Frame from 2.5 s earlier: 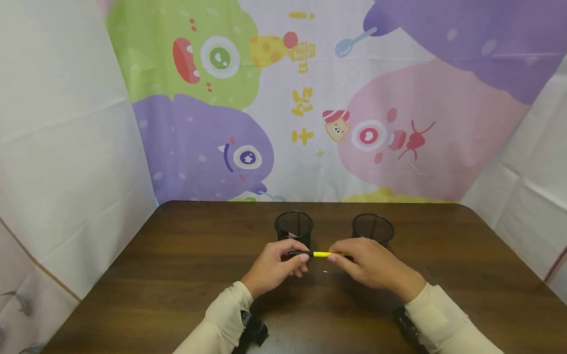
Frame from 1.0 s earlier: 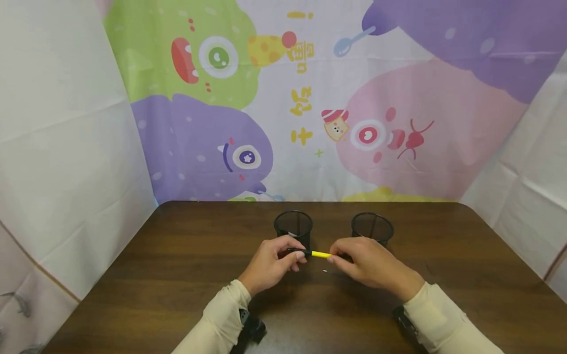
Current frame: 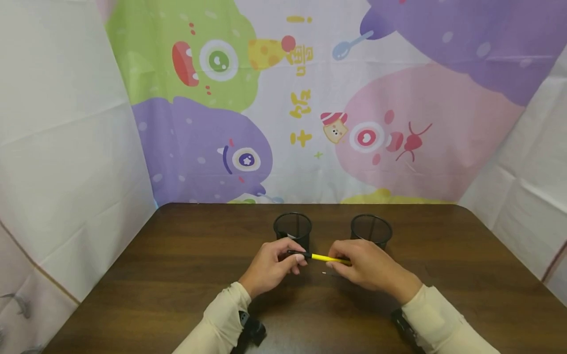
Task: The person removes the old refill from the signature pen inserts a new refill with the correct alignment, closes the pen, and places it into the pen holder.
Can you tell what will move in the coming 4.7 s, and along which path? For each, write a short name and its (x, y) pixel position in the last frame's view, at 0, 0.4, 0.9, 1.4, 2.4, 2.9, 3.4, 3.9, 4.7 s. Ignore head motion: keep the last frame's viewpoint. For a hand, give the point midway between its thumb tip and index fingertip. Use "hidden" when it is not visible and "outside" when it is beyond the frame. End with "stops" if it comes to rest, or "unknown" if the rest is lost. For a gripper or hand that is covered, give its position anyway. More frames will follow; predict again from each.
yellow and black pen: (318, 257) (318, 257) (317, 257) (318, 256) (316, 257) (312, 254) (307, 253) (308, 253) (300, 250)
left hand: (301, 251) (301, 252) (301, 252) (302, 249) (305, 247) (300, 243) (297, 241) (298, 242) (292, 237)

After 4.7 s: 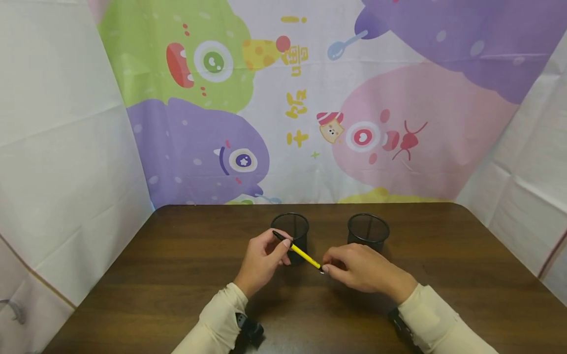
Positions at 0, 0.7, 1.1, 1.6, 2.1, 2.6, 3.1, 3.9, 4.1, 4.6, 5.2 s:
yellow and black pen: (298, 251) (290, 239) (285, 233) (277, 227) (274, 224) (278, 225) (282, 230) (286, 234) (289, 237) stops
left hand: (289, 237) (278, 229) (274, 223) (266, 220) (263, 217) (269, 219) (275, 223) (282, 226) (286, 228) stops

